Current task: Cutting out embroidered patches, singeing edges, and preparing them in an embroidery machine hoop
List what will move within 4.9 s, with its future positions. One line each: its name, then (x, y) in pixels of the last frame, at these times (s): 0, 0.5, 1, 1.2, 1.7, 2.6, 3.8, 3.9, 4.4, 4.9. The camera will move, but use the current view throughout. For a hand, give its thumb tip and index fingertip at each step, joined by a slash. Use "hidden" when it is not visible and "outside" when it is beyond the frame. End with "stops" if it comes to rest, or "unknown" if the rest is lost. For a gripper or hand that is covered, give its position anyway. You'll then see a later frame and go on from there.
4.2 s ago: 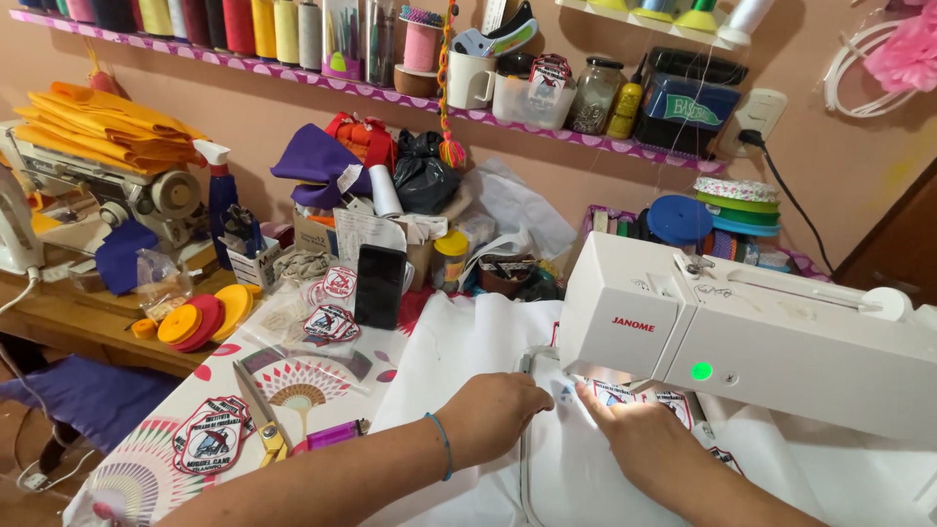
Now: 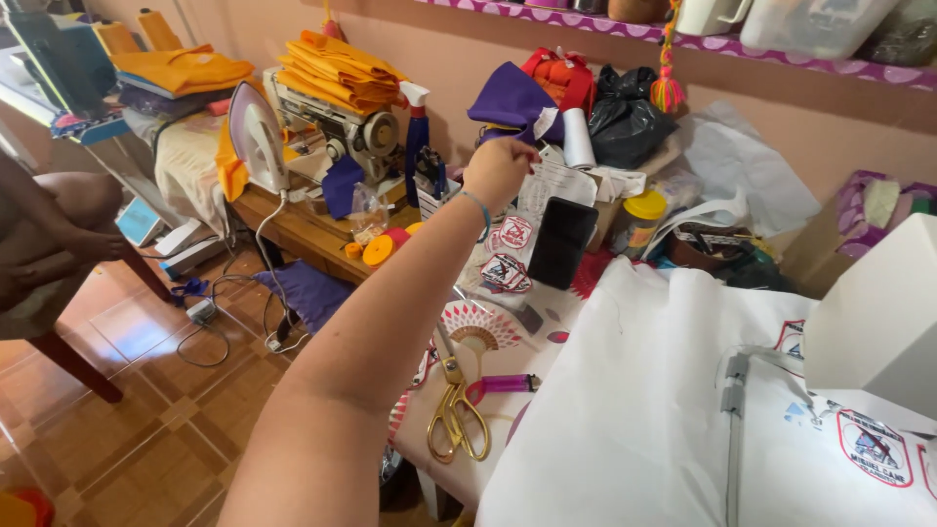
left hand: (526, 161)/(539, 160) (573, 127)/(589, 127) (565, 163)/(576, 168) (571, 179)/(572, 179) (591, 190)/(601, 181) (828, 459)/(815, 423) (831, 457)/(813, 430) (830, 457)/(813, 430) (831, 459)/(812, 429) (821, 457)/(814, 440)

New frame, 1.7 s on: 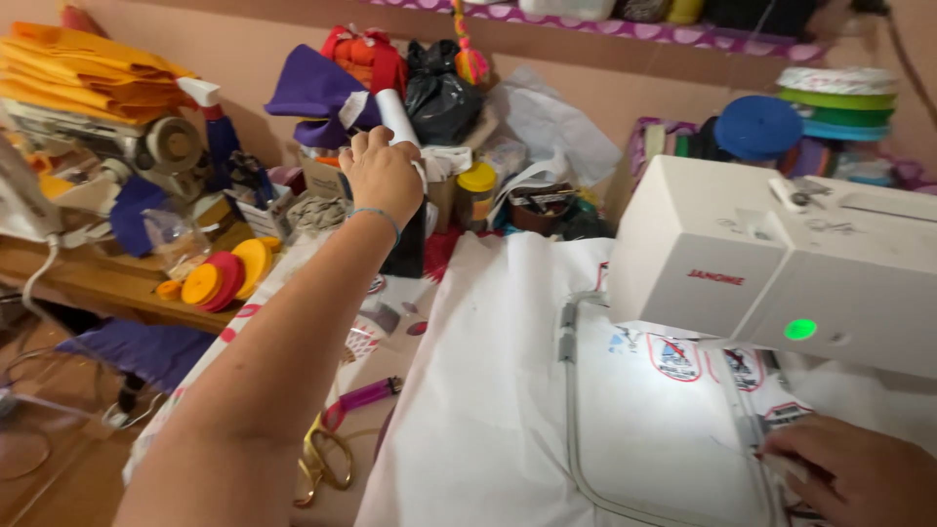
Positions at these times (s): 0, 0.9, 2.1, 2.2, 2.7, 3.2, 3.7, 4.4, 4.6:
white embroidery thread: hidden (719, 54) (719, 54) (719, 54) (719, 54) (719, 54) (719, 54) (748, 46) (713, 8)
left hand: (407, 173)/(417, 162) (641, 370)/(630, 342) (640, 369)/(628, 349) (640, 369)/(629, 349) (640, 371)/(628, 348) (633, 371)/(629, 357) (613, 377)/(634, 337) (604, 375)/(620, 333) (604, 374)/(619, 332)
right hand: (785, 468)/(764, 450) (688, 378)/(696, 372) (688, 368)/(686, 365) (689, 368)/(686, 364) (683, 359)/(683, 361) (665, 346)/(681, 360) (742, 409)/(746, 380) (770, 70)/(760, 87) outside/(713, 5)

